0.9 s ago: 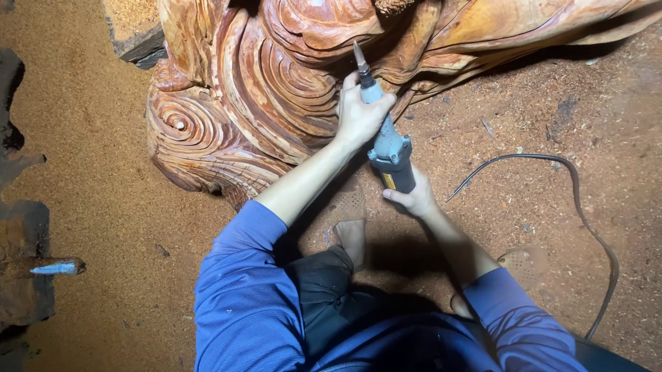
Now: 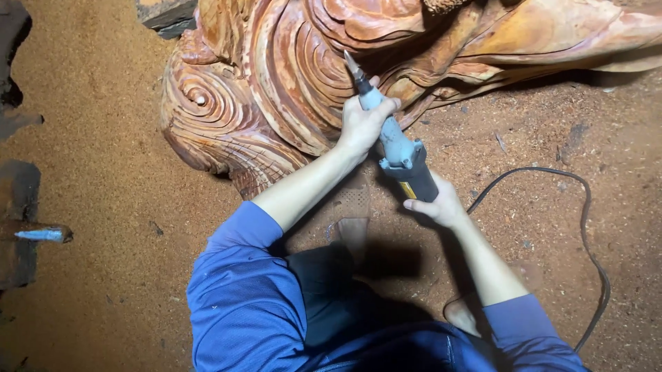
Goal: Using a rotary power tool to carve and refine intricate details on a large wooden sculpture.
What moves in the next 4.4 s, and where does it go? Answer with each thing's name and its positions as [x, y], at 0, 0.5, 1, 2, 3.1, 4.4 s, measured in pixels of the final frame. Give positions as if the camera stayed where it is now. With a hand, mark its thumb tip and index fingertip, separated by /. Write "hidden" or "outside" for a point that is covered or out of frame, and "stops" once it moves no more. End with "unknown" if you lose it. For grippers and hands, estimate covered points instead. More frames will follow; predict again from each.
blue-gray rotary carving tool: [397, 148] [400, 149] [397, 149] [407, 151] [455, 160] [364, 176]
left hand: [398, 100]/[392, 100] [406, 103]/[394, 102] [402, 107]/[393, 110] [424, 105]/[411, 100] [412, 79]/[413, 85] [348, 91]/[350, 104]
right hand: [405, 205]/[414, 178] [400, 205]/[409, 183] [396, 203]/[405, 178] [396, 200]/[407, 181] [523, 264]/[523, 164] [375, 291]/[414, 219]

